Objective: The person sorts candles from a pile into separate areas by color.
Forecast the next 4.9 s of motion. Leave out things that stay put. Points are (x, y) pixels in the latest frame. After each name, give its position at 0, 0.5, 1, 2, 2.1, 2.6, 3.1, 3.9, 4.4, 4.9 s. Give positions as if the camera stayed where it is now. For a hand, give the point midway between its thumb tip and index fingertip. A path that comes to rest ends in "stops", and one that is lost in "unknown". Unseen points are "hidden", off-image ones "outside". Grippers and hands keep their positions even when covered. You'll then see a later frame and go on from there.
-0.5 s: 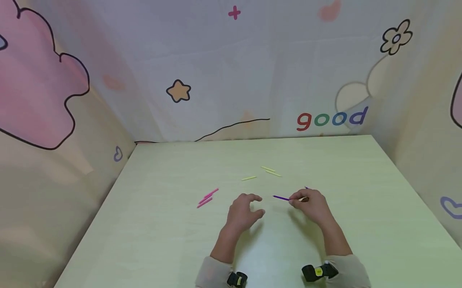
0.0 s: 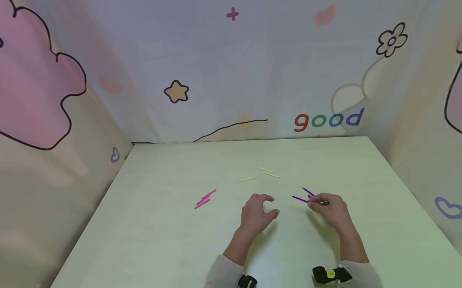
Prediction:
purple candle: (300, 199) (315, 201) (322, 201) stops
left hand: (275, 201) (284, 204) (292, 206) (288, 206) (285, 205) (271, 201) (259, 193) (248, 184) (246, 181) (246, 179)
right hand: (306, 199) (319, 202) (326, 202) (320, 201) (317, 200) (300, 193) (280, 187) (260, 177) (257, 175) (254, 175)

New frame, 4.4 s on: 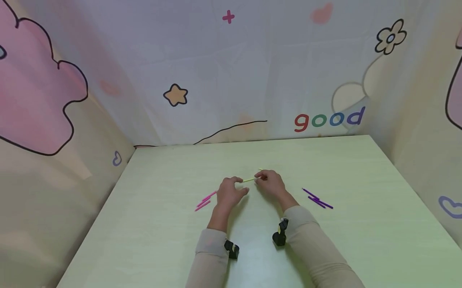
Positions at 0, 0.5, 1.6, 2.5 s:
yellow candle: (249, 180) (247, 180) (247, 180) (269, 181)
left hand: (247, 182) (246, 180) (244, 178) (259, 187)
right hand: (257, 176) (255, 176) (256, 179) (278, 180)

